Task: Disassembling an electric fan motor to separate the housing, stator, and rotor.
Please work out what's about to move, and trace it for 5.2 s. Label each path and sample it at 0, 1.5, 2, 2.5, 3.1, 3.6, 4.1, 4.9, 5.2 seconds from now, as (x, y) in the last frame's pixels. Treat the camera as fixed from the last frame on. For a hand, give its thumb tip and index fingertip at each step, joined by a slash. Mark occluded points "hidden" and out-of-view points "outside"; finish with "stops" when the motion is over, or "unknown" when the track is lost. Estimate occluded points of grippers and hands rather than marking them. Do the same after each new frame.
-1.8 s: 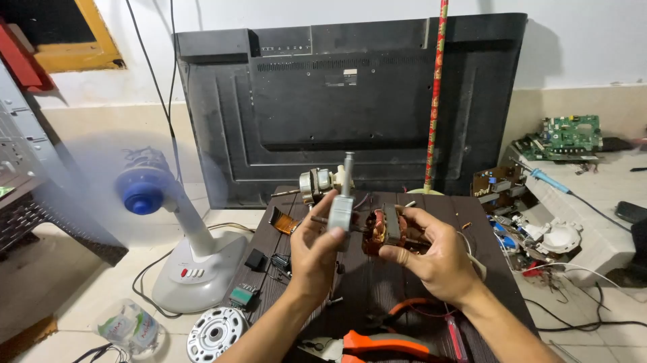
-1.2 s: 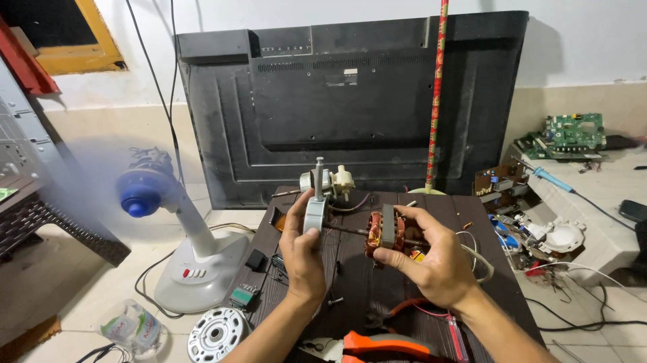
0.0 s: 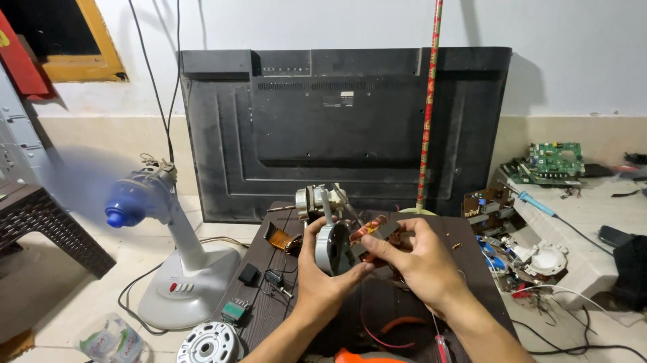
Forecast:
grey metal motor housing with pivot rod: (333, 248) (343, 262) (344, 256) (353, 264) (356, 265) (345, 261) (312, 240) (346, 259) (347, 261)
copper-wound stator with wires: (376, 240) (380, 260) (413, 207) (393, 223) (391, 227) (404, 221) (478, 206) (429, 247) (437, 239)
cylindrical rotor with steel shaft: hidden (372, 267) (430, 206) (402, 231) (404, 268) (411, 267) (454, 248) (459, 276) (481, 271)
left hand: (371, 268)/(335, 220) (355, 266)/(367, 245) (322, 237)/(355, 220) (352, 245)/(367, 239) (358, 251)/(372, 244) (345, 239)/(356, 236) (312, 224)/(307, 208) (351, 245)/(356, 231) (359, 253)/(359, 237)
right hand: (371, 242)/(384, 232) (386, 302)/(361, 230) (426, 242)/(436, 189) (395, 250)/(400, 208) (391, 240)/(388, 217) (394, 240)/(406, 205) (447, 205)/(482, 202) (419, 251)/(443, 234) (471, 283)/(471, 233)

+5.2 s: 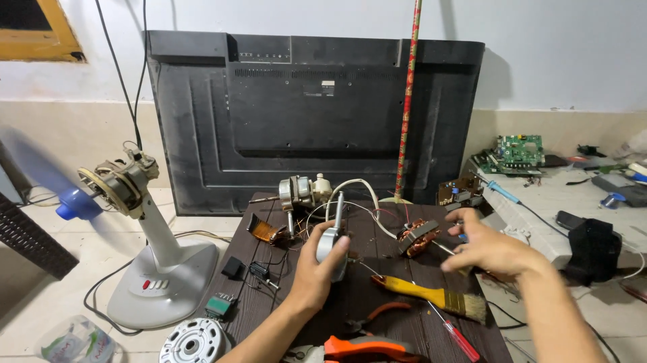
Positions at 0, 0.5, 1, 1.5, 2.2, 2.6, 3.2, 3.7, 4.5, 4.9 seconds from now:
grey metal motor housing with pivot rod: (333, 252) (357, 267) (353, 282) stops
cylindrical rotor with steel shaft: (458, 257) (437, 283) (395, 278) (380, 270) (382, 271) (384, 270) (382, 265) (383, 264) (376, 260) (377, 262)
left hand: (345, 243)/(344, 228) (372, 288)/(362, 240) (388, 306)/(393, 246) (381, 285)/(383, 245) (381, 282)/(385, 247) (381, 285)/(389, 247) (377, 279)/(384, 240) stops
right hand: (449, 269)/(449, 222) (438, 315)/(450, 245) (375, 303)/(426, 264) (385, 297)/(394, 261) (397, 286)/(398, 267) (403, 284)/(408, 267) (402, 278)/(403, 258) (405, 275)/(405, 257) (391, 276)/(387, 254) (389, 278)/(381, 247)

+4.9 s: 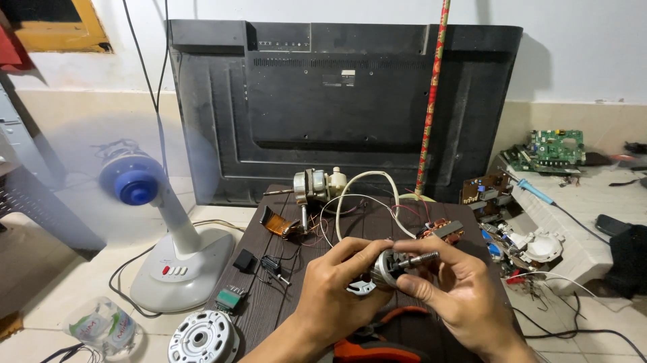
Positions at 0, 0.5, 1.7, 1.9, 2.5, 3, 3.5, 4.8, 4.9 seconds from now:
copper-wound stator with wires: (442, 232) (442, 232) (442, 232) (442, 232) (447, 232) (429, 288) (417, 282) (474, 238) (461, 244)
cylindrical rotor with steel shaft: (388, 268) (388, 264) (518, 206) (518, 265) (509, 278) (450, 285) (440, 284) (475, 234) (461, 236)
left hand: (388, 290)/(392, 244) (386, 288)/(389, 239) (417, 273)/(427, 219) (417, 260)/(466, 212) (448, 272)/(466, 203) (430, 323)/(447, 260) (421, 318)/(435, 258) (372, 316)/(366, 251) (363, 317)/(359, 255)
right hand: (401, 286)/(394, 252) (391, 295)/(399, 249) (514, 237)/(523, 197) (519, 291)/(522, 255) (542, 311)/(542, 270) (483, 310)/(487, 296) (463, 300)/(462, 293) (483, 260)/(480, 267) (474, 265)/(473, 278)

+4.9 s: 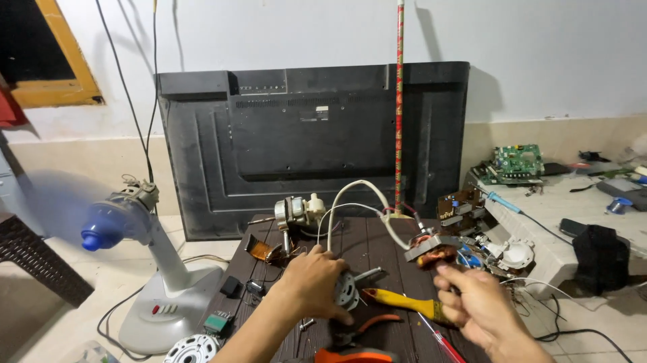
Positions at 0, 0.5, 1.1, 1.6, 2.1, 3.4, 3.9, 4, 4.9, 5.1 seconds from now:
grey metal motor housing with pivot rod: (345, 290) (325, 234) (314, 221) (316, 221) (310, 225) (335, 242) (350, 248) (352, 248) (361, 244) (361, 247)
copper-wound stator with wires: (432, 250) (446, 210) (378, 254) (373, 266) (380, 259) (373, 265) (375, 267) (379, 266) (390, 267) (391, 265)
cylindrical rotor with steel shaft: (430, 242) (441, 199) (368, 250) (371, 252) (373, 255) hidden hidden hidden hidden hidden
left hand: (346, 325)/(339, 267) (319, 226)/(342, 219) (291, 211)/(310, 188) (313, 218)/(322, 188) (286, 215)/(308, 194) (310, 228)/(344, 209) (345, 259)/(350, 210) (353, 261)/(348, 206) (364, 290)/(365, 212) (358, 290)/(366, 215)
right hand: (444, 268)/(445, 280) (453, 232)/(449, 233) (398, 274)/(392, 271) (389, 275)/(380, 270) (402, 270)/(391, 270) (389, 282)/(379, 278) (390, 282)/(389, 274) (394, 281)/(390, 269) (403, 278)/(400, 263) (403, 280)/(398, 266)

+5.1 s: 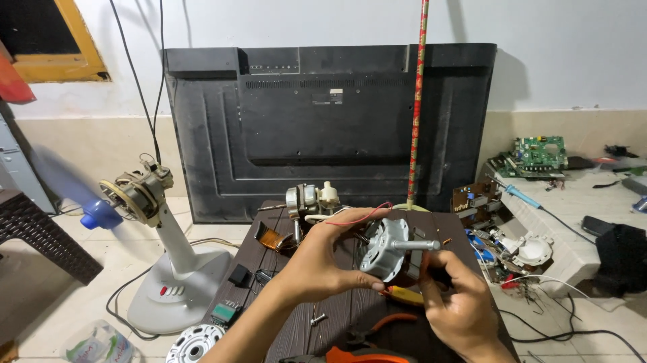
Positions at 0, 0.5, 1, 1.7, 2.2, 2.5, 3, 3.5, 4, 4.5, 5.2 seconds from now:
grey metal motor housing with pivot rod: (385, 249) (382, 248) (377, 250) (370, 251) (378, 246) (390, 252) (409, 269) (399, 258) (374, 244) (376, 248) (334, 229)
copper-wound stator with wires: (410, 265) (406, 262) (403, 255) (397, 262) (406, 261) (419, 267) (443, 265) (435, 268) (403, 256) (403, 261) (415, 252)
left hand: (379, 294)/(390, 214) (364, 282)/(389, 215) (342, 278)/(379, 222) (355, 273)/(376, 224) (370, 273)/(373, 219) (395, 287)/(383, 224) (426, 320)/(388, 231) (411, 291)/(376, 230) (374, 262)/(373, 225) (376, 259)/(379, 232) (310, 212)/(339, 208)
right hand: (422, 281)/(418, 266) (425, 280)/(423, 273) (425, 282)/(425, 276) (415, 280)/(419, 271) (421, 282)/(425, 266) (418, 285)/(417, 272) (412, 293)/(420, 265) (437, 280)/(432, 264) (433, 281)/(426, 272) (429, 283)/(425, 274) (439, 276)/(430, 257)

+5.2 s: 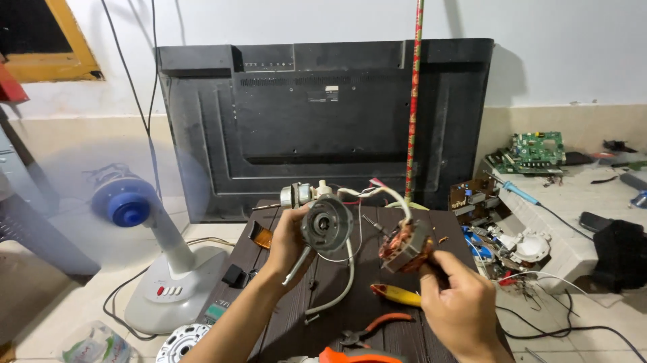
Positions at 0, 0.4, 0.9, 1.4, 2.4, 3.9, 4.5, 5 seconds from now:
grey metal motor housing with pivot rod: (327, 225) (328, 233) (329, 238) (328, 234) (324, 233) (325, 235) (331, 242) (340, 245)
copper-wound stator with wires: (406, 247) (423, 241) (422, 239) (415, 243) stops
cylindrical rotor with steel shaft: (396, 240) (412, 230) (409, 229) (402, 232) (399, 236) stops
left hand: (302, 208)/(331, 204) (296, 214)/(347, 202) (297, 217)/(354, 208) (299, 212)/(344, 188) (303, 211)/(331, 197) (296, 211)/(335, 204) (305, 215)/(344, 213) (336, 237)/(349, 217)
right hand: (430, 271)/(422, 252) (443, 267)/(442, 253) (439, 267)/(441, 252) (435, 268)/(436, 254) (430, 261)/(433, 249) (426, 268)/(436, 256) (426, 265)/(431, 258) (423, 263)/(427, 253)

